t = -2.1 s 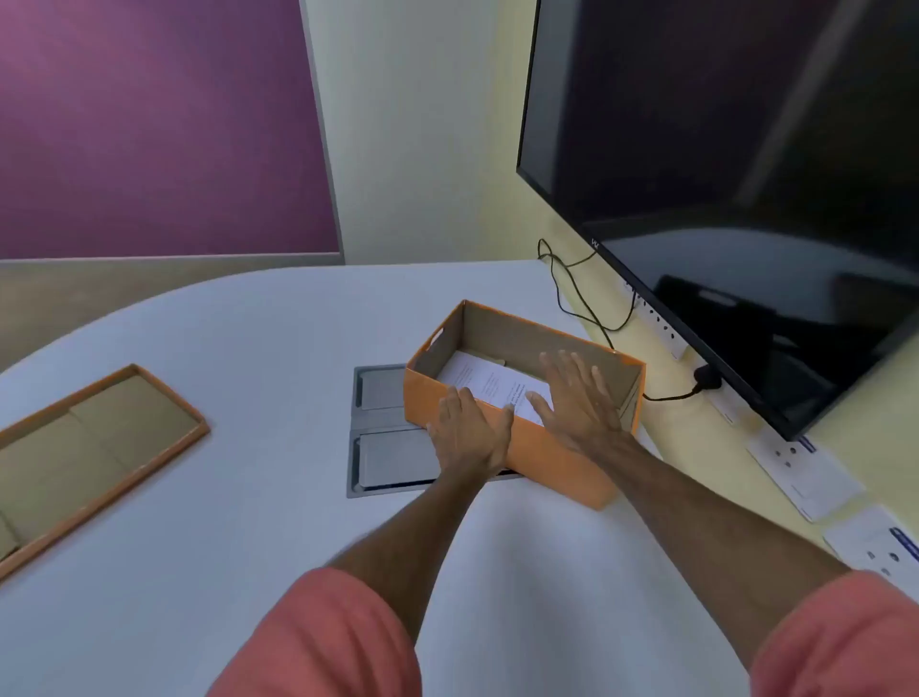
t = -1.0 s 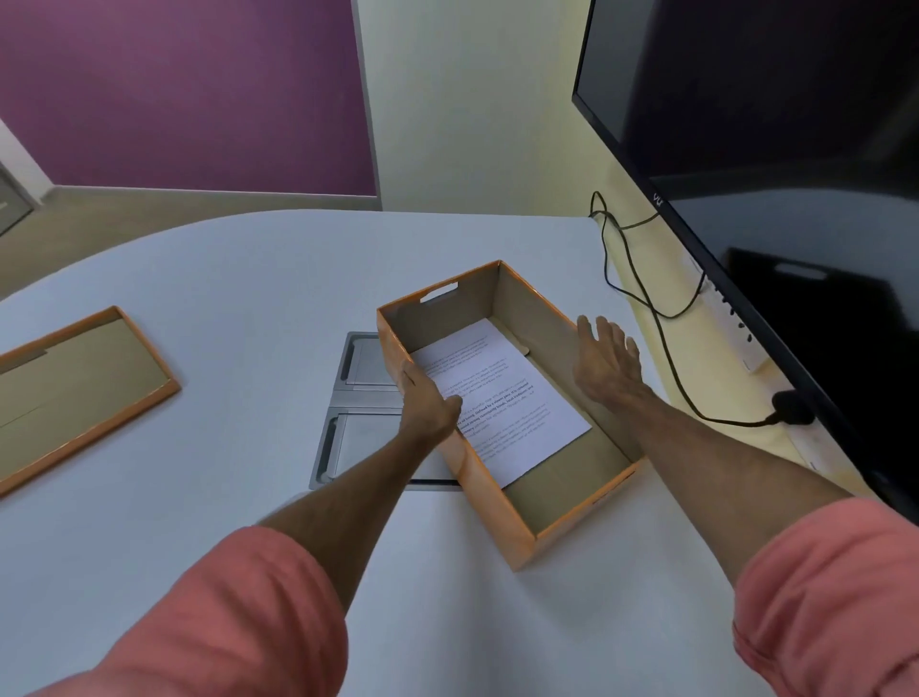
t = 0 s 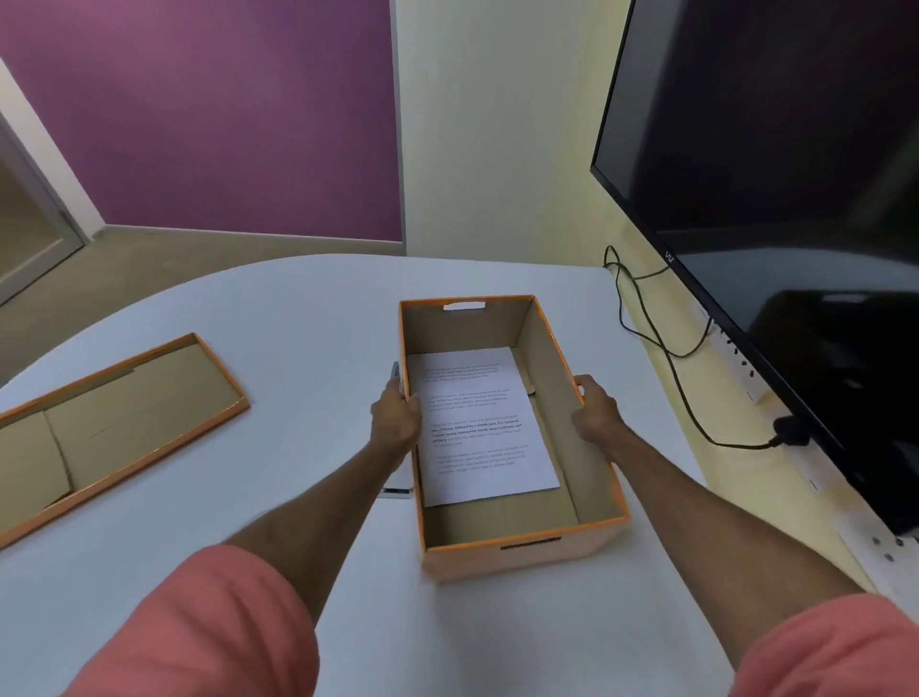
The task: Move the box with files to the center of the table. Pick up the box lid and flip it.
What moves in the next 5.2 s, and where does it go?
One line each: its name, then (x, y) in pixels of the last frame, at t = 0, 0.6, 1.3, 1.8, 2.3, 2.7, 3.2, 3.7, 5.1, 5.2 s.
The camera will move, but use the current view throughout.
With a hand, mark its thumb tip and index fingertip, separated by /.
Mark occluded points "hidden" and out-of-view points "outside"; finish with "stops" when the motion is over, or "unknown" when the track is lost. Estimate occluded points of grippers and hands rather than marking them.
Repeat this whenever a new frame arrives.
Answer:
orange cardboard box: (503, 434) (408, 532) (414, 572) (414, 569) (440, 498) stops
orange box lid: (101, 428) (101, 428) (101, 428) (101, 428) (101, 428) (101, 428) (101, 428) (101, 428) (148, 451) (155, 450)
left hand: (411, 392)/(401, 383) (271, 513)/(281, 499) (271, 576)/(276, 556) (284, 578)/(265, 536) (242, 507)/(224, 462) (124, 465)/(109, 417) (14, 412)/(14, 371) (21, 433)/(30, 401) (93, 455)/(88, 439) (84, 447)/(78, 420)
right hand: (585, 418)/(570, 383) (488, 560)/(482, 507) (483, 608)/(485, 553) (444, 580)/(494, 543) (323, 514)/(383, 456) (196, 460)/(266, 404) (41, 412)/(117, 365) (39, 431)/(101, 397) (134, 458)/(160, 419) (148, 447)/(177, 406)

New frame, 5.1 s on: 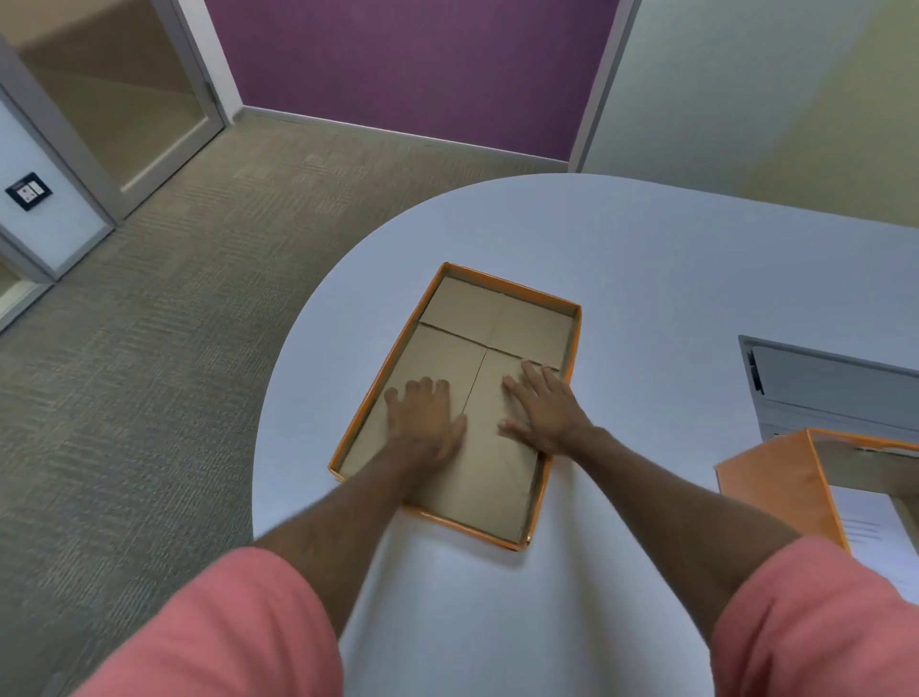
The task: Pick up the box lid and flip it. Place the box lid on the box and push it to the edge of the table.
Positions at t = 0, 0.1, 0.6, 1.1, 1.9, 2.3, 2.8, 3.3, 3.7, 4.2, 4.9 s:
orange box lid: (467, 400) (476, 400) (466, 399) (523, 368) outside outside outside outside outside outside outside
left hand: (465, 410)/(439, 385) (449, 397)/(426, 360) (413, 389)/(387, 358) (428, 345)/(430, 326) (843, 414)/(819, 351) outside outside outside outside/(897, 379) outside (893, 537)/(841, 496)
right hand: (500, 418)/(507, 371) (516, 408)/(536, 361) (549, 424)/(563, 380) (649, 388)/(633, 344) outside outside outside outside outside outside outside

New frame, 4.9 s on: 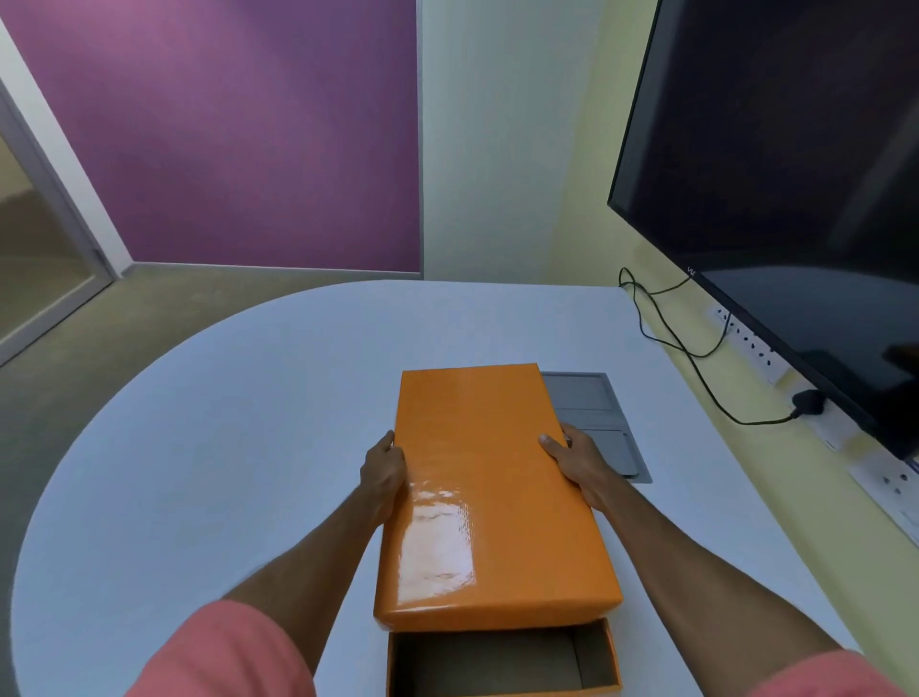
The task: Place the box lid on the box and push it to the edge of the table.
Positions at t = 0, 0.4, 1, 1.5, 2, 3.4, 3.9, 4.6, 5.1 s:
orange cardboard box: (503, 654) (503, 654) (503, 654) (503, 654) (503, 654) hidden hidden outside outside
orange box lid: (488, 496) (495, 511) (495, 541) (490, 552) (487, 554) (495, 547) (497, 553) (492, 559) (543, 547)
left hand: (396, 446)/(396, 436) (405, 459)/(403, 451) (412, 512)/(394, 493) (420, 581)/(383, 565) (420, 591)/(390, 577) (469, 474)/(437, 438) (462, 486)/(426, 446) (444, 524)/(404, 485) (488, 502)/(448, 469)
right hand: (540, 434)/(541, 429) (546, 458)/(549, 454) (550, 512)/(569, 495) (555, 581)/(593, 546) (553, 593)/(588, 558) (499, 468)/(530, 432) (505, 482)/(542, 443) (526, 530)/(563, 492) (578, 523)/(612, 488)

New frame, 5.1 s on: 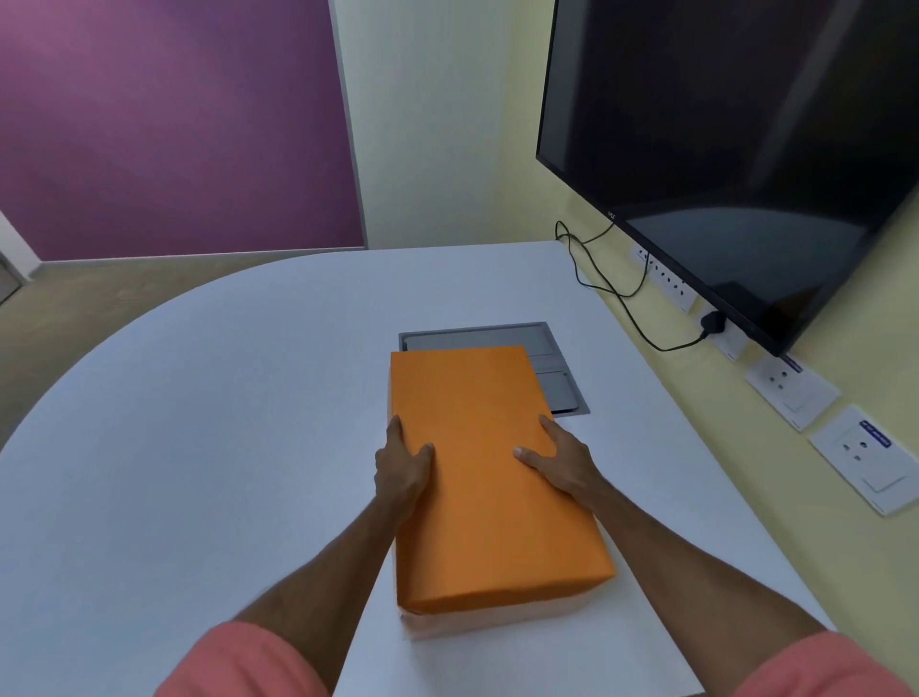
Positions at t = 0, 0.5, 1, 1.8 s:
orange cardboard box: (500, 615) (666, 619) (766, 633) (795, 650)
orange box lid: (485, 474) (622, 478) (707, 488) (738, 497)
left hand: (432, 440)/(393, 418) (572, 450)/(523, 426) (658, 460)/(606, 433) (696, 474)/(637, 444)
right hand: (514, 448)/(545, 416) (655, 452)/(675, 415) (739, 466)/(753, 430) (767, 479)/(780, 439)

